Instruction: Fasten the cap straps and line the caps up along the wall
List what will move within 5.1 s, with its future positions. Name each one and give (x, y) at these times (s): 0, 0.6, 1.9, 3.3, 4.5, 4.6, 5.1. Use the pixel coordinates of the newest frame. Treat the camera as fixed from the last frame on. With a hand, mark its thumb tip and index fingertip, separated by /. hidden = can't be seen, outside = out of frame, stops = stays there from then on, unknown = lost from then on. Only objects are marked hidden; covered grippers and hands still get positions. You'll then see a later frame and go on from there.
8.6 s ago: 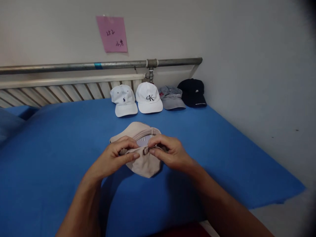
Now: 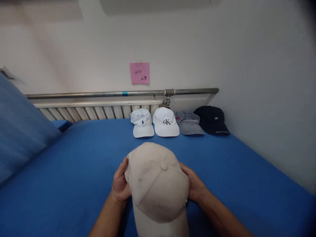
beige baseball cap: (158, 192) (160, 187) (174, 164) (116, 122) stops
left hand: (130, 159)/(139, 157) (135, 156)/(146, 155) (156, 170)/(158, 169) (112, 135)/(110, 128) (112, 132)/(107, 131) (113, 131)/(106, 131) (124, 131)/(109, 130)
right hand: (172, 162)/(170, 162) (173, 158)/(169, 159) (193, 150)/(194, 148) (153, 164)/(153, 168) stops

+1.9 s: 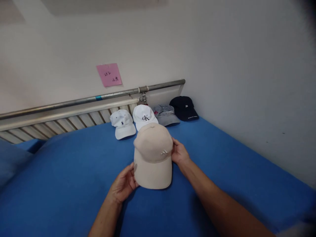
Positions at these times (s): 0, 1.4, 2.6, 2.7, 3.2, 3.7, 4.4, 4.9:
beige baseball cap: (154, 155) (94, 129) (98, 130) (97, 130) (97, 129) (99, 129) (98, 132) (98, 132)
left hand: (137, 165)/(139, 164) (91, 143)/(89, 136) (92, 140)/(87, 140) (93, 138)/(85, 140) (105, 136)/(89, 139) (105, 137)/(91, 139) (101, 145)/(90, 147) (125, 156)/(118, 152)
right hand: (168, 138)/(168, 137) (134, 161)/(135, 164) (135, 162)/(135, 166) (135, 162)/(135, 166) (135, 162)/(136, 166) (135, 163)/(136, 166) (135, 163)/(133, 165) (156, 164)/(152, 166)

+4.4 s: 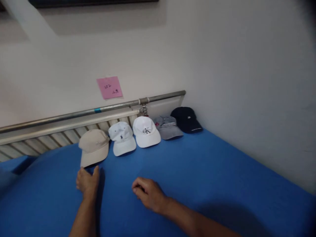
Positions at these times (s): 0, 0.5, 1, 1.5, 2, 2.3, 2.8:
left hand: (97, 164)/(84, 167) (123, 178)/(116, 171) (146, 168)/(141, 161) (142, 169)/(142, 165) (132, 164)/(134, 171) (133, 165)/(134, 171) (135, 166)/(130, 162)
right hand: (136, 188)/(134, 192) (161, 191)/(157, 193) (173, 160)/(171, 162) (169, 157)/(167, 158) (176, 153)/(172, 160) (174, 154)/(172, 162) (171, 158)/(168, 156)

